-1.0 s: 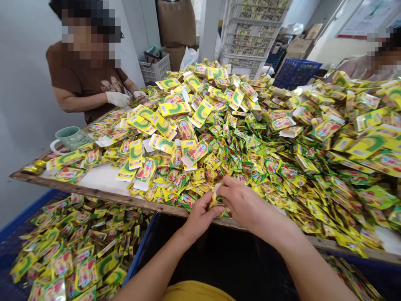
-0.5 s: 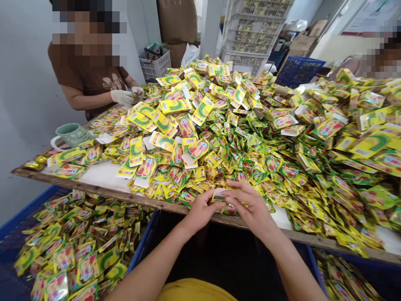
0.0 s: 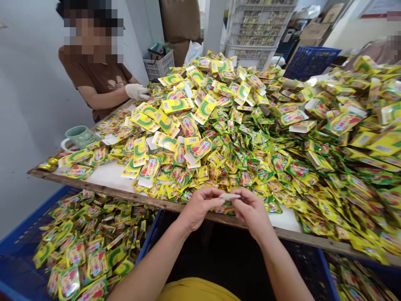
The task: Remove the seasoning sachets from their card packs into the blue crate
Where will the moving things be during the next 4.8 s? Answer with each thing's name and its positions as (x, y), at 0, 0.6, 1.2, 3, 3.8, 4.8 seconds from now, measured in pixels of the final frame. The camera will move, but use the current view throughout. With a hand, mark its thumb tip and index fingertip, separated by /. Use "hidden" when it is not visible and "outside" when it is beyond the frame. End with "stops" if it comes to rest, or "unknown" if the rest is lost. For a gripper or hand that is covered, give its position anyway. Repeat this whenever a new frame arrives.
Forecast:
yellow card pack with white flap: (229, 197) (224, 191) (223, 190) hidden hidden hidden
small yellow seasoning sachet: hidden hidden hidden (256, 206) (214, 207) (220, 200)
left hand: (224, 201)/(225, 194) (224, 188)/(226, 189) (224, 186)/(224, 189) (121, 220)/(121, 223) (191, 189)/(194, 184) (222, 212)/(224, 200)
right hand: (228, 198)/(229, 197) (227, 188)/(227, 189) (226, 189)/(227, 191) (258, 198)/(259, 191) (213, 205)/(216, 206) (217, 203)/(224, 195)

